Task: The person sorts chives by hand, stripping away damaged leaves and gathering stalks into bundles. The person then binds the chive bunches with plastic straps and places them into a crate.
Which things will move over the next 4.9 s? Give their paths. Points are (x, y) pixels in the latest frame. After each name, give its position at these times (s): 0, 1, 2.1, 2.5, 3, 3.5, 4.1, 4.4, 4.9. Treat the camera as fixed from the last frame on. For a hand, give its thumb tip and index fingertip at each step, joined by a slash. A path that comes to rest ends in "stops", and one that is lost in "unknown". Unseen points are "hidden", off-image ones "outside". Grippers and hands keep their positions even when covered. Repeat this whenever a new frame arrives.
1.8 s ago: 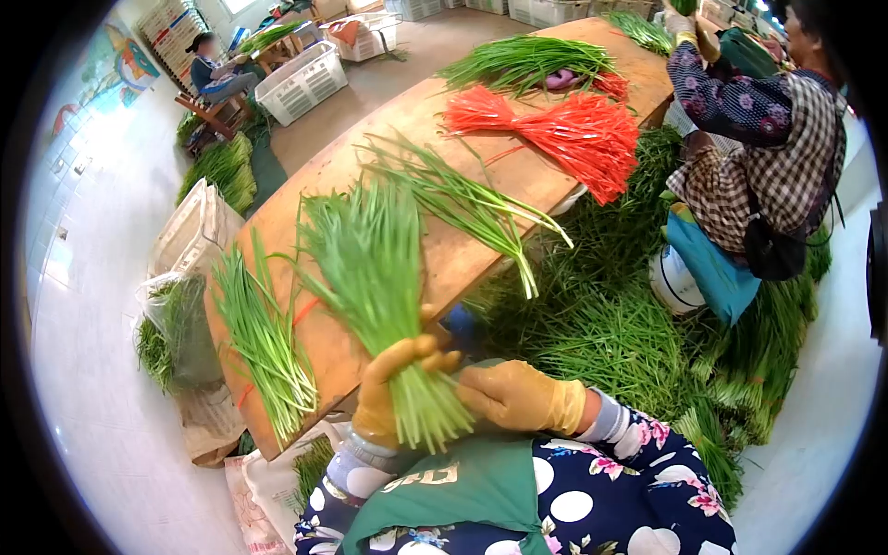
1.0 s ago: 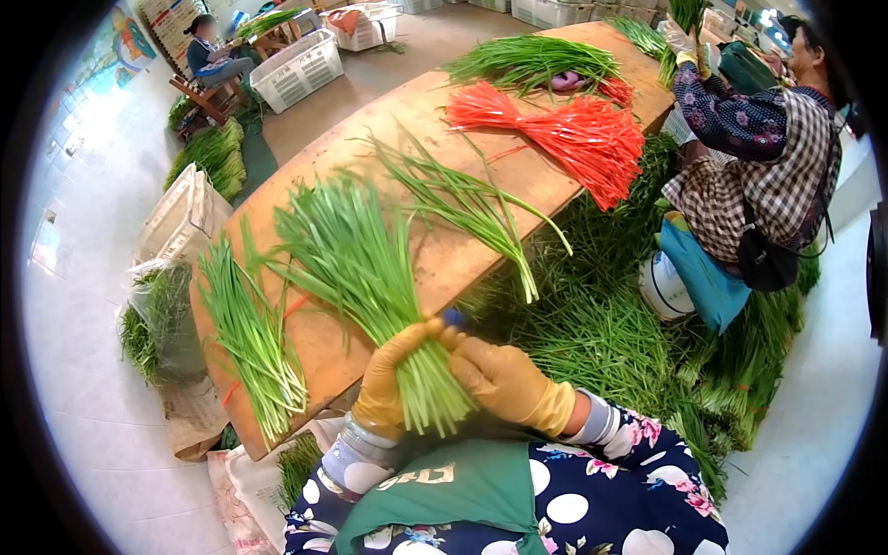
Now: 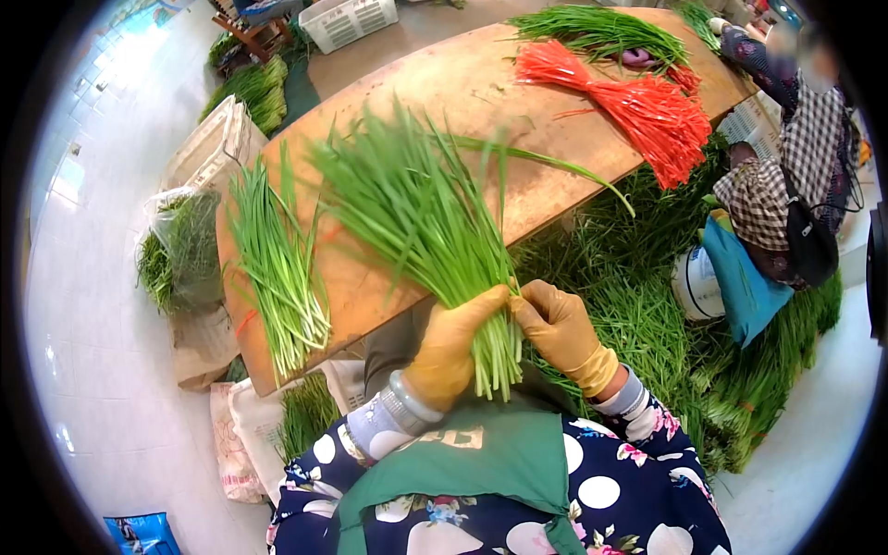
bunch of trimmed chives: (430, 247) (432, 248) (427, 236) (427, 241) (317, 239) (453, 196) (340, 43) (365, 87) (272, 205)
small handful of chive stalks: (479, 222) (498, 234) hidden hidden hidden hidden hidden hidden hidden
single long chive stalk: (548, 160) (548, 160) (531, 149) hidden hidden hidden hidden hidden hidden
left hand: (496, 291)/(502, 280) (494, 289)/(500, 272) (480, 290)/(491, 268) (486, 295)/(502, 286) (343, 283)/(367, 225) (481, 329)/(486, 286) (391, 229)/(389, 190) (393, 221)/(411, 177) (248, 220)/(272, 224)
right hand: (514, 306)/(517, 308) (530, 313)/(539, 299) (610, 202)/(615, 205) (520, 339)/(523, 338) (465, 177)/(476, 166) (495, 352)/(477, 266) (226, 102)/(255, 47) (338, 124)/(351, 100) (227, 171)/(237, 178)

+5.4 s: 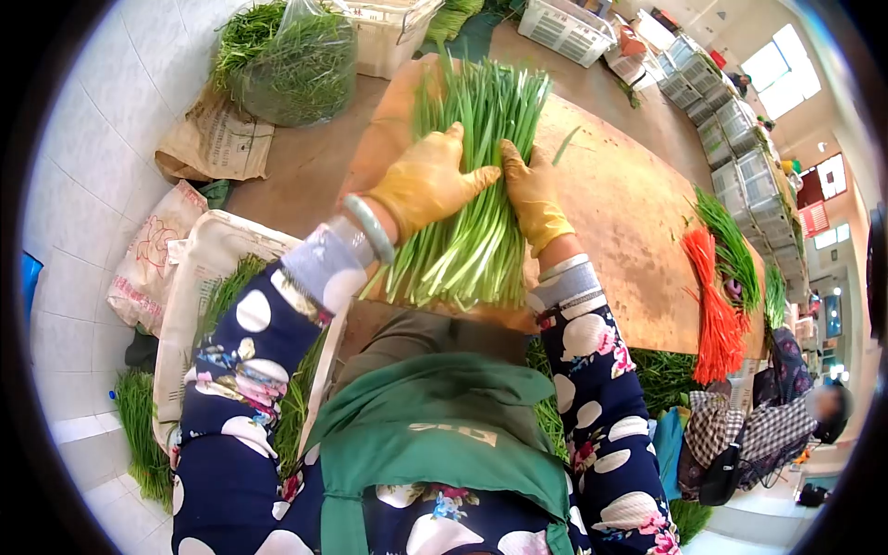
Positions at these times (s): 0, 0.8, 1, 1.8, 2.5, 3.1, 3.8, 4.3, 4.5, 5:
bunch of untrimmed chives: hidden (235, 352) (235, 352) (235, 352) (213, 379) (215, 370) (191, 384) (245, 368) (249, 364) (276, 347)
left hand: (490, 173)/(452, 121) (508, 227)/(473, 161) (461, 241)/(424, 156) (223, 421)/(182, 391) (237, 414)/(211, 404) (236, 414)/(203, 391) (206, 418)/(199, 403) (275, 412)/(244, 388) (269, 409)/(247, 382) (263, 409)/(233, 381)
right hand: (504, 145)/(508, 149) (484, 174)/(474, 149) (489, 167)/(480, 145) (335, 392)/(339, 374) (331, 381)/(315, 370) (317, 390)/(301, 381) (223, 392)/(245, 411) (243, 388)/(254, 400) (255, 387)/(258, 395) (257, 356)/(261, 359)

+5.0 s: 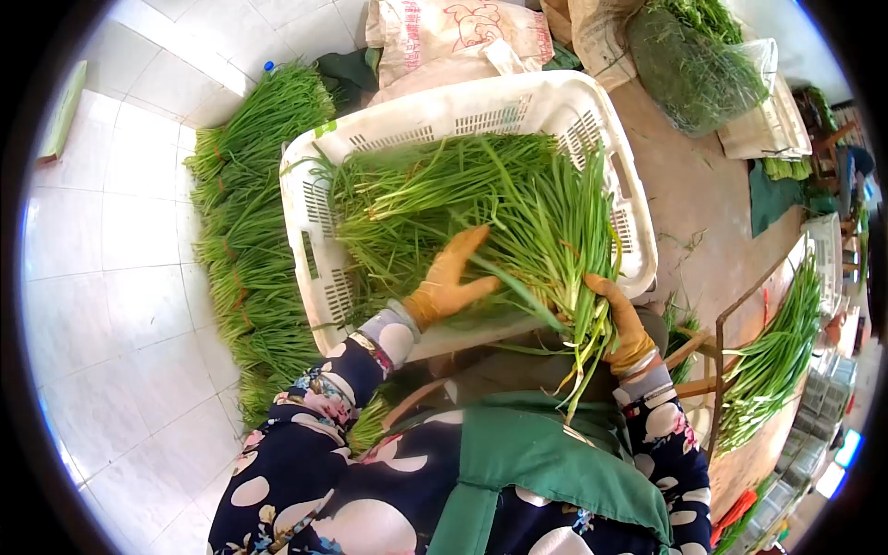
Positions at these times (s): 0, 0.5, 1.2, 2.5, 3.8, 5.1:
bunch of untrimmed chives: (569, 264) (620, 283) (574, 377) (721, 539) (732, 470) (731, 458)
left hand: (492, 289)/(485, 228) (478, 357)/(493, 338) (493, 423)/(562, 375) (728, 524)/(734, 509) (721, 513)/(761, 467) (734, 482)/(775, 427)
right hand: (594, 275)/(565, 265) (676, 350)/(637, 313) (579, 474)/(630, 359) outside outside/(662, 541) (690, 552)/outside

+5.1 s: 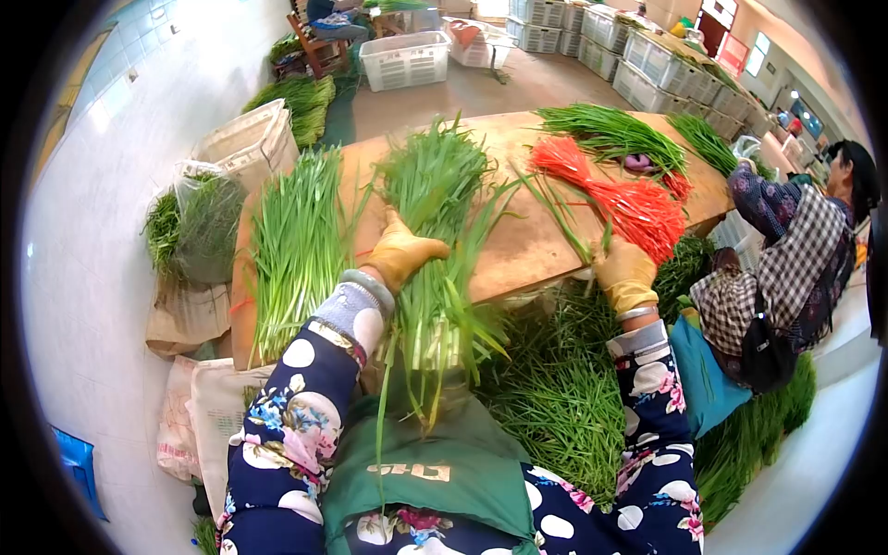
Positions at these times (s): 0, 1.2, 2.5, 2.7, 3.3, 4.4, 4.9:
bunch of untrimmed chives: (433, 250) (473, 161) (452, 134) (450, 136) (380, 153) (338, 220) (351, 250)
few loose chive stalks: (563, 218) (532, 260) (532, 260) (532, 260) (532, 260) (532, 260) (573, 249)
left hand: (440, 249)/(378, 208) (495, 179)/(491, 92) (498, 113)/(507, 83) (500, 139)/(494, 88) (311, 57)/(344, 52) (211, 79)/(258, 21) (150, 113)/outside
right hand: (594, 246)/(610, 247) outside outside (406, 32)/(401, 4) (609, 387)/(594, 304) (592, 437)/(601, 424) (554, 285)/(555, 286)

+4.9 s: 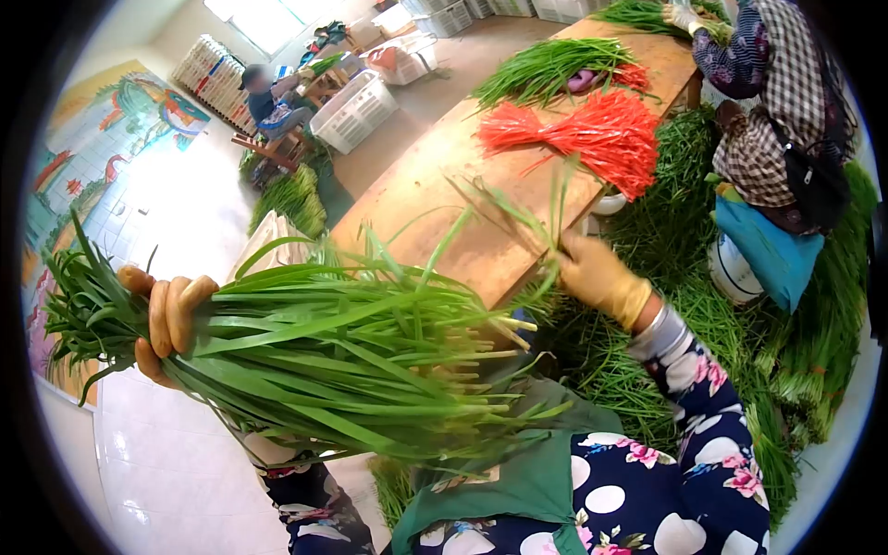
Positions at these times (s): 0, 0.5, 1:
bunch of untrimmed chives: (298, 350) (322, 332) (346, 332)
few loose chive stalks: (520, 222) (525, 188) (525, 188)
left hand: (145, 348)/(131, 260) (167, 341)/(148, 241) (176, 303)/(180, 290)
right hand: (547, 253)/(553, 251) (494, 338)/(484, 282) (578, 315)/(569, 317)

